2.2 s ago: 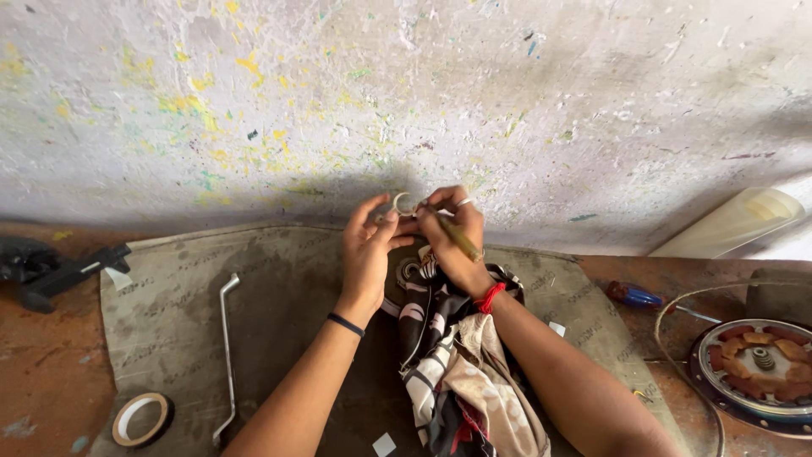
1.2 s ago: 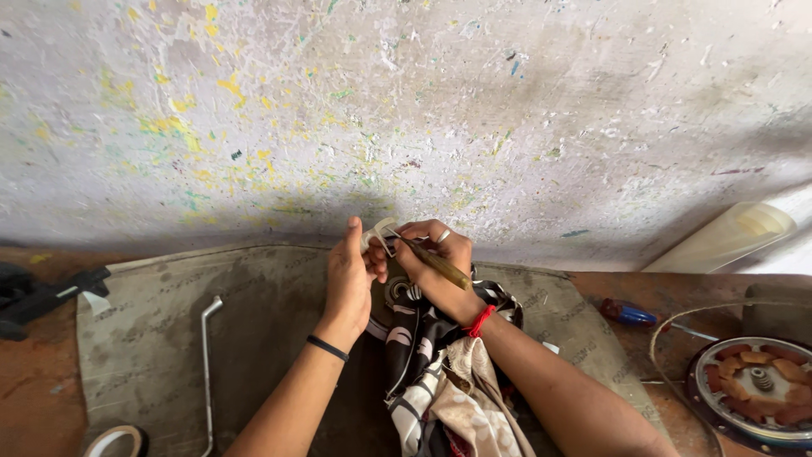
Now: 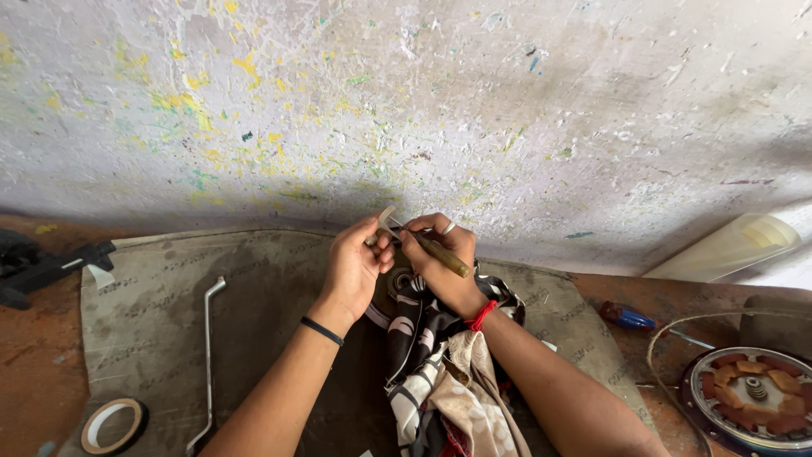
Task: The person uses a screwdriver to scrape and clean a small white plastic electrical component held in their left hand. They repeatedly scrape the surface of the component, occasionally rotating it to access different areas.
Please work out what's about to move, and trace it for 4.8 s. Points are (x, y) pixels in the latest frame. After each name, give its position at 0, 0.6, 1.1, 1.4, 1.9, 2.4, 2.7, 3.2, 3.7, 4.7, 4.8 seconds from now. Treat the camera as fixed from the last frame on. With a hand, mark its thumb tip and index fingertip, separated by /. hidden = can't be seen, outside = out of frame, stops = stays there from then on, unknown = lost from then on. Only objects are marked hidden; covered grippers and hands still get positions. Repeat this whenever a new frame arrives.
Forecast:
yellow-handled screwdriver: (436, 250) (433, 251) (436, 253) (441, 253) (439, 257) (438, 257) (435, 258) (431, 266) (432, 265) (444, 268) (439, 284)
left hand: (372, 221)/(385, 222) (376, 222)/(390, 214) (377, 223)/(392, 214) (378, 222)/(393, 214) (378, 224)/(395, 212) (380, 223)/(398, 212) (382, 224)/(398, 215) (386, 225)/(403, 217) (388, 225)/(404, 218) (370, 229)/(394, 219) (367, 229)/(392, 219)

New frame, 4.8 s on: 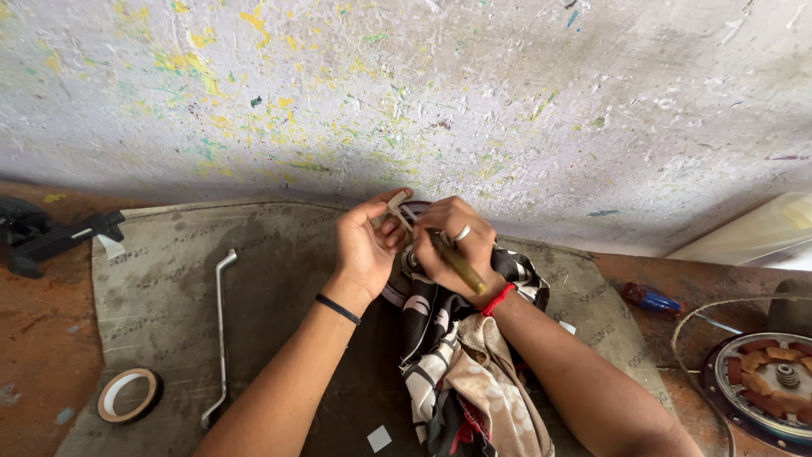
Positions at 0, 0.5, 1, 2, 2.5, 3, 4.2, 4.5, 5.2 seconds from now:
small white plastic component: (396, 207) (394, 210) (394, 209) (394, 211) (394, 211) (395, 212) (402, 216) (418, 213) (395, 207)
yellow-handled screwdriver: (455, 261) (447, 260) (445, 259) (456, 263) (450, 260) (449, 259) (441, 245) (469, 234) (442, 254)
left hand: (380, 204)/(406, 194) (378, 207)/(404, 198) (379, 207)/(403, 198) (378, 207)/(406, 198) (379, 208)/(405, 200) (379, 208)/(405, 201) (394, 199)/(408, 218) (403, 206)/(413, 186) (381, 184)/(412, 192)
right hand: (420, 223)/(423, 222) (415, 224)/(419, 223) (414, 226)/(418, 223) (417, 230)/(424, 232) (418, 231)/(423, 231) (413, 231)/(420, 230) (411, 214)/(412, 204) (431, 197)/(428, 203) (409, 228)/(411, 221)

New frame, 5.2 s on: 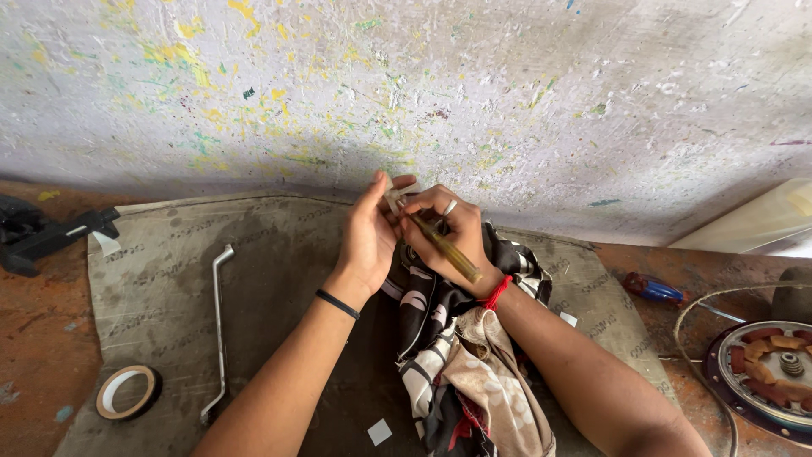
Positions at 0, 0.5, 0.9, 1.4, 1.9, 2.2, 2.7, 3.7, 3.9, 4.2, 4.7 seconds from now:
left hand: (378, 176)/(411, 184) (380, 179)/(411, 179) (377, 179)/(400, 183) (382, 181)/(413, 185) (383, 176)/(401, 207) (387, 181)/(397, 212) (384, 185)/(399, 209) (387, 187)/(404, 204) stops

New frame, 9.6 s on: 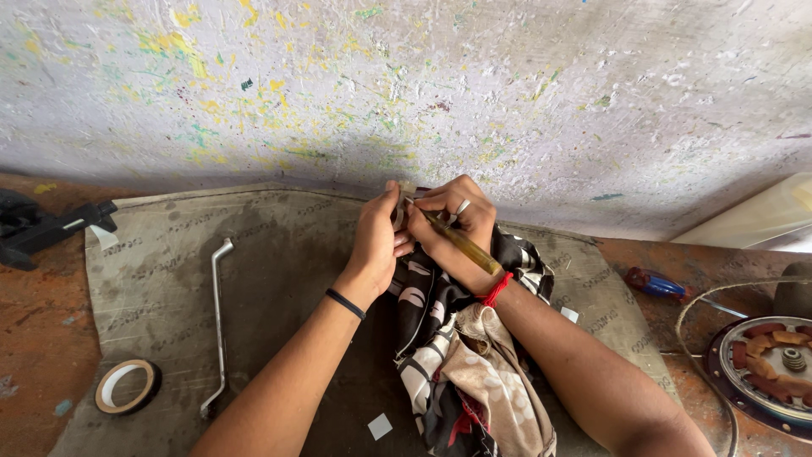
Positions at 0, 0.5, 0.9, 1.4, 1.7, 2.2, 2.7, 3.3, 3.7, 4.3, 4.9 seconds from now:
small white plastic component: (403, 203) (402, 203) (389, 194) (396, 196) (411, 208) (410, 219) (410, 223) (410, 221) (410, 206) (391, 205) (388, 208)
yellow-handled screwdriver: (459, 241) (458, 242) (505, 187) (447, 196) (468, 155) (426, 191) (428, 202) (429, 194) (450, 188) (531, 181) (460, 233)
black and beige patterned cloth: (469, 341) (469, 341) (469, 341) (471, 334) (475, 319) (475, 331) stops
left hand: (390, 183)/(408, 210) (389, 183)/(408, 211) (379, 180)/(396, 203) (390, 193)/(403, 208) (405, 199)/(408, 215) (407, 200)/(405, 225) (410, 206)/(415, 225) (406, 204)/(405, 228) (401, 197)/(413, 220) (380, 174)/(396, 210) (369, 180)/(392, 200)
right hand: (416, 205)/(422, 206) (414, 204)/(422, 203) (471, 168)/(453, 163) (459, 224)/(457, 217) (452, 186)/(452, 181) (424, 205)/(419, 187) (429, 214)/(423, 194) (424, 209)/(423, 195) (438, 197)/(432, 187) (493, 169)/(469, 167) (432, 204)/(436, 191)

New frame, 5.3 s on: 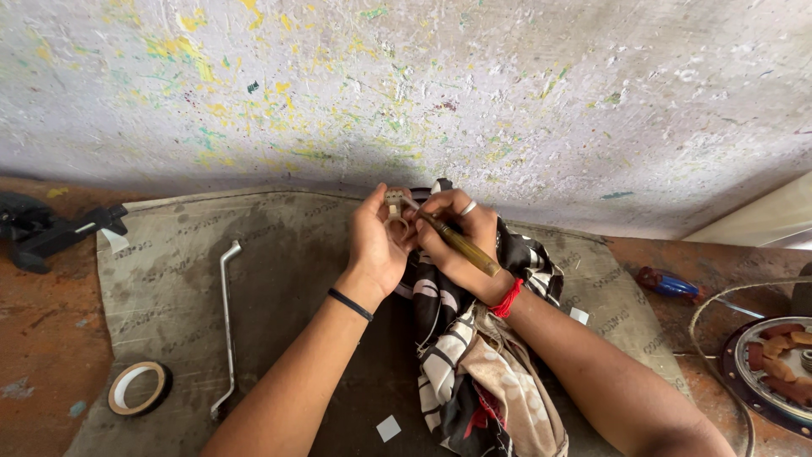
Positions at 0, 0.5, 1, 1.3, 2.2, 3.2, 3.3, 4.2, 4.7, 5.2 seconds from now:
small white plastic component: (396, 213) (393, 211) (395, 211) (394, 211) (396, 211) (396, 211) (396, 211) (393, 210) (401, 211) (412, 224)
yellow-handled screwdriver: (455, 241) (449, 248) (446, 253) (450, 254) (446, 260) (446, 261) (446, 261) (475, 239) (486, 212) (454, 237)
left hand: (381, 185)/(403, 198) (380, 189)/(400, 197) (380, 188)/(400, 200) (381, 189)/(403, 201) (382, 191)/(402, 203) (383, 189)/(403, 203) (383, 189)/(403, 203) (384, 187)/(406, 203) (397, 188)/(407, 191) (400, 197)/(411, 203)
right hand: (423, 220)/(429, 211) (412, 226)/(419, 221) (412, 234)/(412, 224) (416, 234)/(416, 225) (411, 239)/(411, 229) (413, 237)/(413, 228) (412, 236)/(414, 227) (445, 192)/(440, 188) (453, 180)/(457, 173) (418, 214)/(418, 196)

